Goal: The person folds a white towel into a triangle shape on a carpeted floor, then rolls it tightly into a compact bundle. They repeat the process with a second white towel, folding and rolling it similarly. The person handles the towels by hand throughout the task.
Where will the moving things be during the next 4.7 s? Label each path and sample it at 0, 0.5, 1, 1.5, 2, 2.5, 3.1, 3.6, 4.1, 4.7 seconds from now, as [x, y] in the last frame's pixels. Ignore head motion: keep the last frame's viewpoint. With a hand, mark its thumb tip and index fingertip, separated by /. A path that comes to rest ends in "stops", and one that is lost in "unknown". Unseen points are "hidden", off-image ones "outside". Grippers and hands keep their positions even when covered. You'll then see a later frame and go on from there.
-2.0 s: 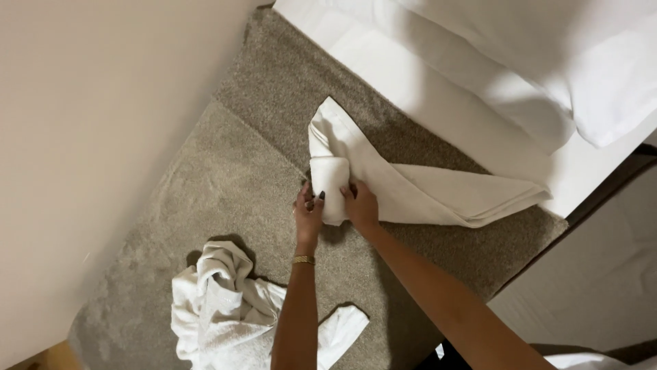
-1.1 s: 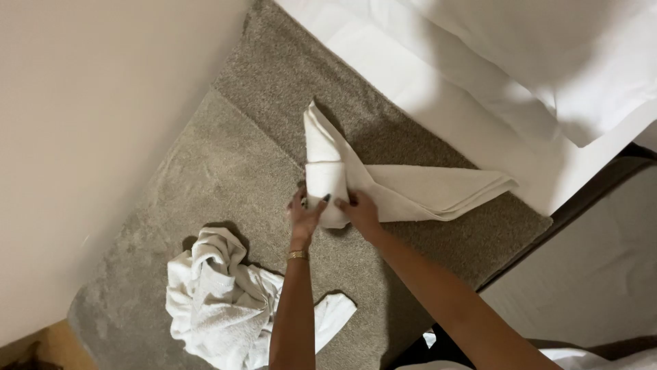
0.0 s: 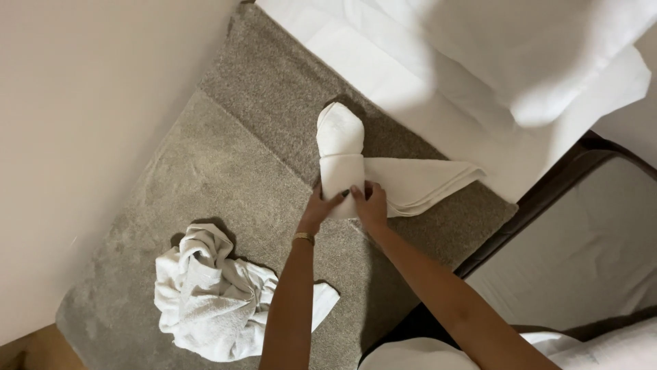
white towel: [347, 172] [349, 163] [370, 161] [378, 165] [382, 173] [376, 169] [374, 168] [373, 170] [373, 176] [370, 177]
left hand: [351, 194]/[331, 180] [357, 186]/[327, 180] [369, 182]/[344, 171] [381, 187]/[342, 165] [377, 195]/[369, 152] [376, 200]/[368, 164] [376, 198]/[361, 167] [383, 199]/[363, 173] [370, 186]/[366, 177] [367, 160]/[353, 158]
right hand: [350, 185]/[364, 182] [341, 177]/[356, 176] [376, 167]/[391, 170] [426, 161]/[434, 144] [432, 161]/[443, 155] [391, 172]/[396, 163] [376, 163]/[373, 159] [367, 154]/[368, 152] [379, 188]/[371, 166] [380, 187]/[374, 175]

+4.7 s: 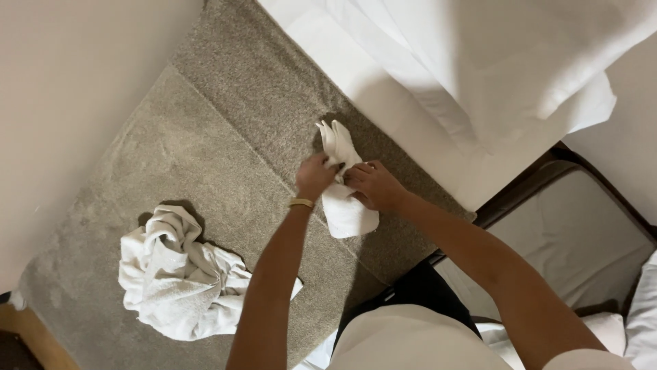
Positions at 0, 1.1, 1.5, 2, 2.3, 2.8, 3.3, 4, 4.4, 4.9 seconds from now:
white towel: [343, 185] [351, 187] [351, 188] [354, 185] [353, 184] [366, 200] [358, 200] [349, 203] [325, 159] [284, 72]
left hand: [343, 168]/[329, 163] [348, 203]/[344, 184] [342, 198]/[343, 188] [354, 193]/[349, 185] [351, 216]/[321, 169] [365, 245]/[329, 198] [346, 215]/[331, 195] [351, 200]/[337, 185] [325, 160]/[313, 141] [295, 77]/[280, 70]
right hand: [351, 197]/[347, 185] [361, 205]/[352, 181] [363, 205]/[350, 186] [370, 205]/[354, 183] [371, 207]/[367, 192] [388, 227]/[378, 222] [362, 195]/[408, 161] [352, 202]/[356, 178] [312, 148]/[307, 144] [268, 52]/[250, 40]

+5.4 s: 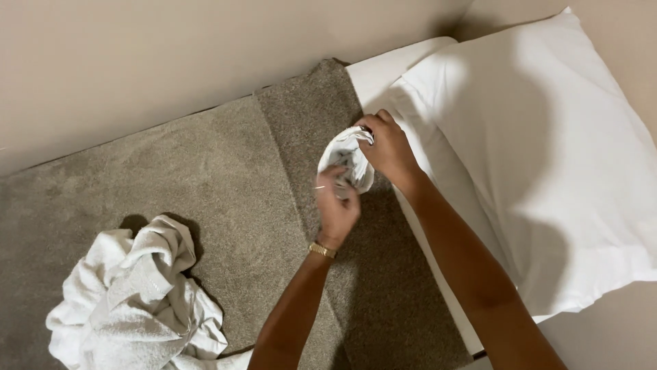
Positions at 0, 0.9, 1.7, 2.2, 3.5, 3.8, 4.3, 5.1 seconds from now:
white towel: [346, 159] [324, 153] [311, 144] [315, 145] [337, 132] [338, 127] [336, 131] [233, 160]
left hand: [349, 179]/[335, 161] [337, 182]/[340, 159] [340, 172]/[314, 147] [354, 174]/[324, 133] [375, 173]/[356, 146] [373, 162]/[363, 150] [350, 163]/[350, 142] [300, 183]/[289, 161]
right hand: [362, 142]/[357, 126] [344, 127]/[339, 113] [343, 116]/[349, 108] [344, 109]/[353, 103] [370, 108]/[369, 94] [371, 110]/[369, 98] [376, 106]/[372, 96] [295, 117]/[284, 107]

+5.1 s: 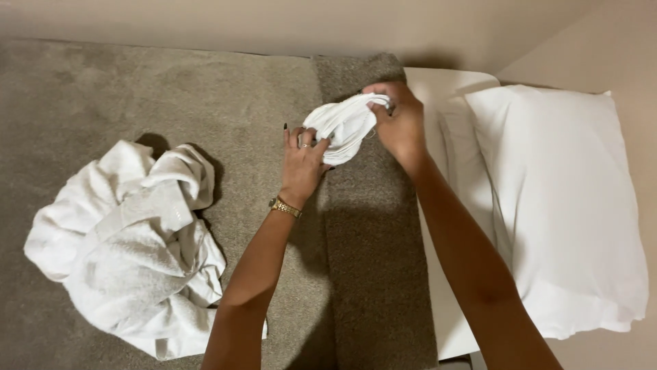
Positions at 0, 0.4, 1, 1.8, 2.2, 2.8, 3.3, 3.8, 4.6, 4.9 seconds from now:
white towel: [342, 126] [324, 127] [330, 128] [303, 172] stops
white towel: [146, 257] [146, 257] [146, 257] [146, 257] [146, 257] [135, 281] outside [412, 360] [283, 307] [298, 314]
crumpled white towel: [74, 211] [74, 211] [74, 211] [74, 211] [74, 211] [74, 211] [74, 211] [74, 211] [74, 211] [92, 232]
left hand: [327, 169]/[328, 144] [318, 166]/[312, 129] [331, 166]/[312, 127] [311, 324]/[313, 302] outside/[267, 357] outside/[244, 361] outside outside [163, 279]/[169, 284] [155, 264]/[147, 270]
right hand: [373, 104]/[369, 91] [350, 107]/[352, 90] [362, 121]/[378, 95] [306, 304]/[307, 299] outside/[273, 354] outside outside outside [270, 360]/[286, 341] [257, 348]/[250, 322]

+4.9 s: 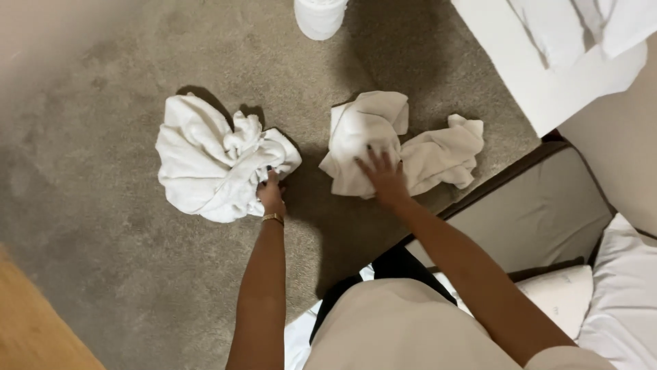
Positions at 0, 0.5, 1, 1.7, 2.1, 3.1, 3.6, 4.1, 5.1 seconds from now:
white towel: [390, 147] [380, 142] [444, 76] [433, 120] [429, 120] outside outside outside [410, 114]
left hand: [272, 164]/[270, 178] [308, 142]/[306, 147] [318, 160]/[316, 165] [244, 229]/[237, 206] [316, 142]/[312, 126] outside outside outside [291, 174]/[277, 187]
right hand: [372, 180]/[356, 160] [434, 79]/[430, 83] outside outside/[633, 5] [549, 61]/[546, 72] [630, 34]/[591, 38] outside unknown

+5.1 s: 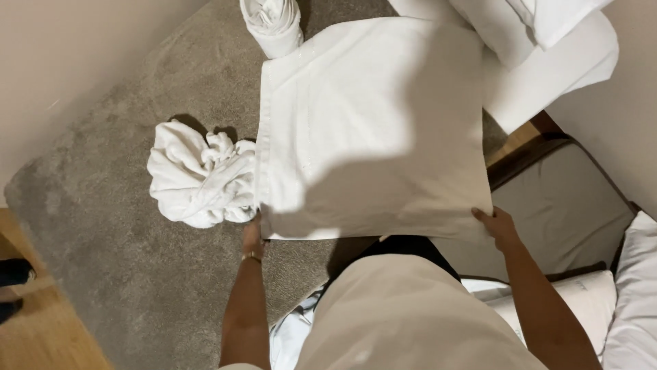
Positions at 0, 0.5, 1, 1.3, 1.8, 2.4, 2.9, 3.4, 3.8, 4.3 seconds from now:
white towel: [372, 134] [374, 144] [366, 133] [347, 136] [367, 143] [381, 141] [353, 130] [344, 161] [343, 174] [343, 171]
crumpled white towel: [202, 177] [191, 185] [204, 174] stops
left hand: [261, 206]/[257, 218] [202, 206]/[199, 211] [415, 214]/[388, 169] [427, 199]/[424, 180] [473, 226]/[475, 227] [484, 217]/[482, 220] [339, 172]/[347, 169] [317, 212]/[313, 211] [289, 226]/[279, 222] [320, 103]/[297, 90]
right hand: [470, 208]/[485, 208] [478, 205]/[488, 207] [447, 196]/[441, 172] [442, 152]/[433, 162] [458, 69]/[453, 99] [480, 88]/[485, 94] [387, 145]/[378, 126] [345, 245]/[327, 230] [362, 233]/[348, 219] [402, 184]/[414, 165]

